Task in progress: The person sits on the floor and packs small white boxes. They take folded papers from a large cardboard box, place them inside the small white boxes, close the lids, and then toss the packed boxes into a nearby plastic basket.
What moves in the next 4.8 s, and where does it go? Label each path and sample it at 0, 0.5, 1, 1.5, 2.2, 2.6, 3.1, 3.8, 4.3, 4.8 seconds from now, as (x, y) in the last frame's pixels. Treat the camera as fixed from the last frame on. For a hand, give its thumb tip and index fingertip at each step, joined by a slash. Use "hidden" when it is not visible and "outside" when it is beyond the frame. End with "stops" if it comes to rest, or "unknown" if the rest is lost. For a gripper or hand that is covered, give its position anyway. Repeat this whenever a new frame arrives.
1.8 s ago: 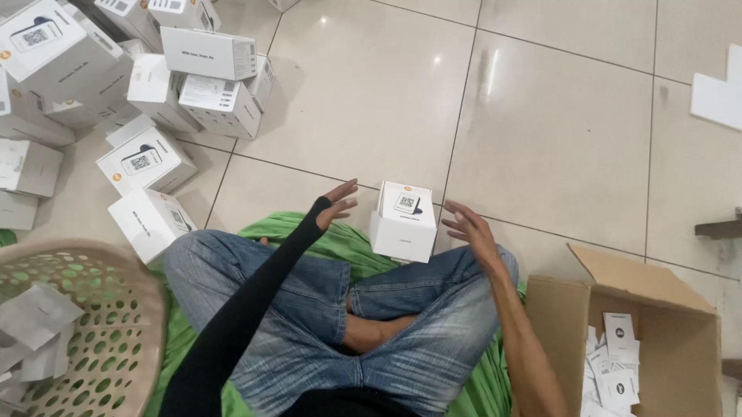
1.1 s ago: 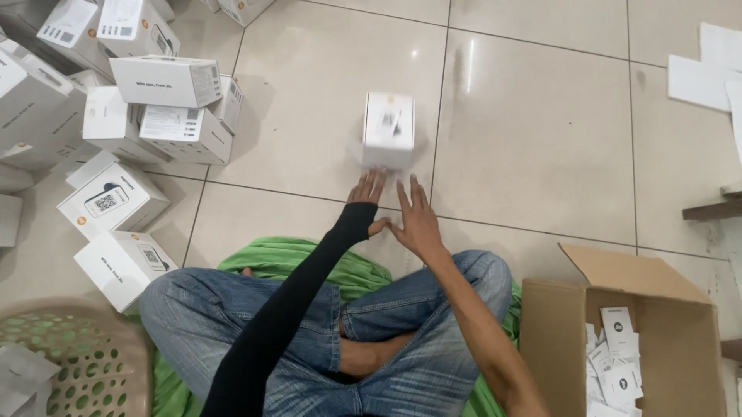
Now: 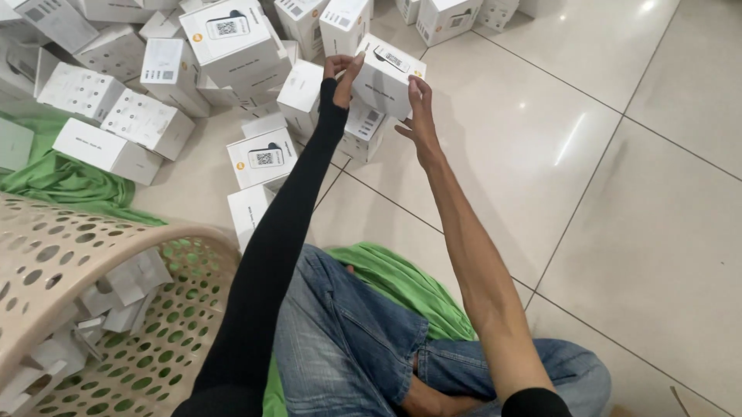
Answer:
white product box: (386, 75) (473, 234) (482, 265) (483, 270) (504, 290) (500, 270) stops
left hand: (361, 60)/(350, 58) (452, 246)/(437, 233) (474, 296)/(461, 288) (476, 301)/(468, 294) (579, 296)/(569, 230) outside/(701, 380) outside outside outside outside
right hand: (413, 89)/(415, 81) (527, 260)/(530, 243) (514, 305)/(528, 287) (515, 306)/(527, 290) (525, 339)/(551, 320) outside outside outside outside outside

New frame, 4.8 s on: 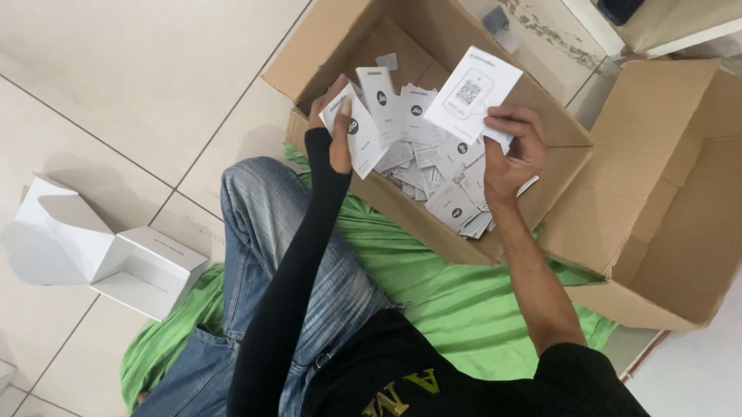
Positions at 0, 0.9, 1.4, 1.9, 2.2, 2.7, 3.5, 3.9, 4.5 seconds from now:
bunch of folded paper leaflets: (357, 131) (255, 195) (195, 243) (194, 248) (173, 232) (173, 232) (173, 232) hidden hidden
white slotted cardboard insert: hidden hidden hidden hidden hidden hidden (109, 341) (138, 283) (130, 306)
left hand: (351, 108)/(343, 87) (225, 212)/(165, 193) (160, 258)/(129, 251) (173, 271)/(141, 284) outside outside (96, 363)/(47, 355) (115, 288)/(97, 280) outside
right hand: (487, 130)/(490, 121) (268, 203)/(257, 178) (183, 239)/(180, 218) (174, 288)/(153, 266) outside outside (107, 320)/(70, 320) (118, 267)/(103, 266) outside

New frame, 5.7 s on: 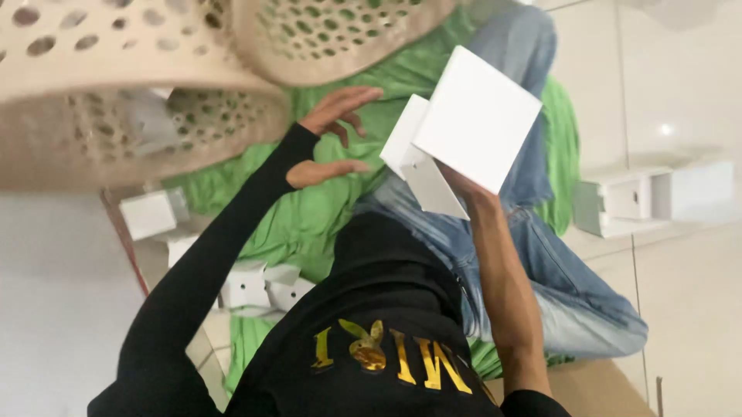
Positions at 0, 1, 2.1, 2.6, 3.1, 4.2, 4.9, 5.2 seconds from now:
white product box: (628, 200) (628, 200) (713, 262) (684, 267) (663, 241) (679, 236) outside hidden
white folded cardboard tray: (461, 130) (704, 264) (694, 258) hidden hidden hidden hidden hidden
left hand: (364, 155)/(375, 94) (676, 230)/(738, 220) (725, 239)/outside (650, 200)/(701, 221) (619, 228)/(647, 193) (611, 223)/(637, 194) outside (717, 122)/outside
right hand: (436, 141)/(445, 130) (681, 293)/outside outside (659, 303)/(724, 290) (669, 266)/(678, 263) (635, 259)/(671, 258) outside (726, 165)/outside

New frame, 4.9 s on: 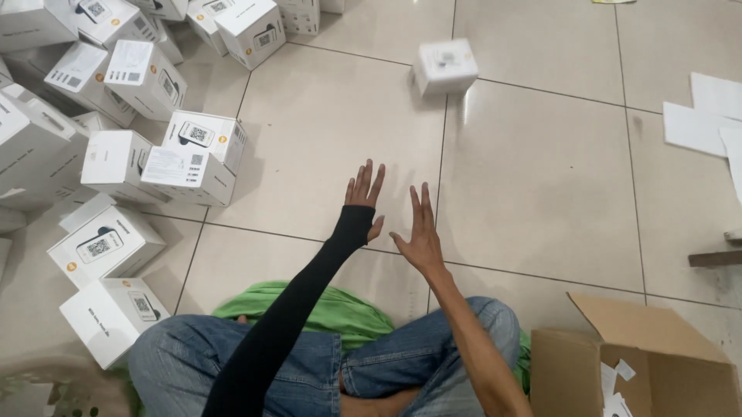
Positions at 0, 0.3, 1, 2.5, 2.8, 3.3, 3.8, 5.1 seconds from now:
white product box: (188, 175) (188, 175) (183, 187) (381, 282) stops
bunch of folded paper leaflets: hidden hidden hidden outside (637, 403) outside outside outside
left hand: (380, 218)/(380, 167) (282, 261)/(263, 212) (136, 260)/(104, 252) (492, 303)/(526, 275) (564, 368)/(606, 350) (624, 412)/(623, 406) outside/(609, 413) (597, 400)/(589, 397)
right hand: (390, 235)/(413, 187) (328, 248)/(330, 208) (132, 212)/(152, 171) (562, 397)/(560, 378) (611, 403)/(661, 395) outside outside (664, 405)/(667, 392)

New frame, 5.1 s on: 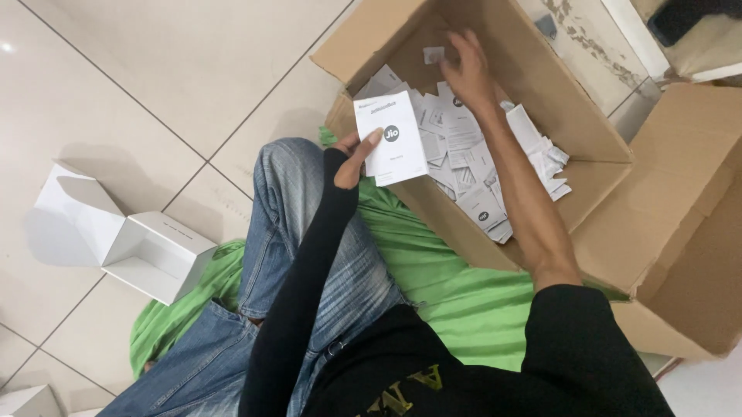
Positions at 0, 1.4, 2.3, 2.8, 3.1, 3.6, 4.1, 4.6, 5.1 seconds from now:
white product box: (151, 254) (151, 254) (151, 254) (171, 272) (183, 233) stops
bunch of folded paper leaflets: (391, 138) (299, 166) (199, 233) (174, 265) (174, 265) (174, 265) (174, 265) hidden hidden
white slotted cardboard insert: hidden hidden hidden hidden hidden outside (214, 364) (214, 253) (185, 219)
left hand: (374, 134)/(382, 132) (284, 172)/(296, 159) (189, 244)/(178, 231) (172, 303)/(150, 290) outside outside outside (155, 293)/(146, 292) outside
right hand: (438, 67)/(435, 52) (447, 114)/(446, 102) (227, 198)/(218, 196) (156, 288)/(123, 278) outside outside outside (153, 276)/(143, 282) outside

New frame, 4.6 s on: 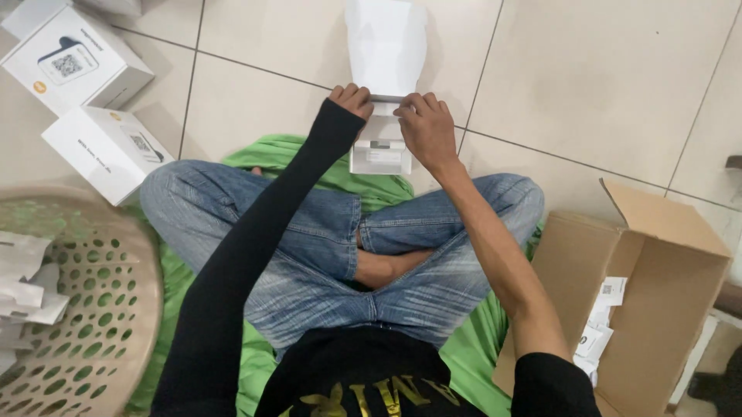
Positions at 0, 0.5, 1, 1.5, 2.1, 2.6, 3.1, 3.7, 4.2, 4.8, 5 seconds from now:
white product box: (381, 130) (381, 130) (381, 130) (381, 130) (381, 130) (381, 130) (381, 130) (427, 95) (429, 90) (417, 103) (419, 99)
white slotted cardboard insert: (381, 139) (409, 102) (409, 102) (409, 102) (409, 102) (409, 102) hidden hidden hidden hidden hidden
white folded cardboard tray: outside outside outside outside (400, 220) (445, 126) (433, 90) (419, 111) (419, 111) hidden hidden
left hand: (365, 120)/(366, 112) (237, 339)/(235, 336) outside outside (367, 256)/(356, 192) (410, 141)/(418, 80) (411, 115)/(411, 50) (415, 58)/(409, 15) (404, 98)/(405, 39) (415, 105)/(387, 62) (408, 140)/(392, 99)
right hand: (403, 121)/(398, 115) (189, 315)/(176, 316) outside outside (439, 209)/(430, 164) (481, 152)/(488, 93) (471, 113)/(468, 60) (478, 58)/(503, 7) (456, 101)/(467, 56) (453, 100)/(475, 64) (441, 141)/(456, 110)

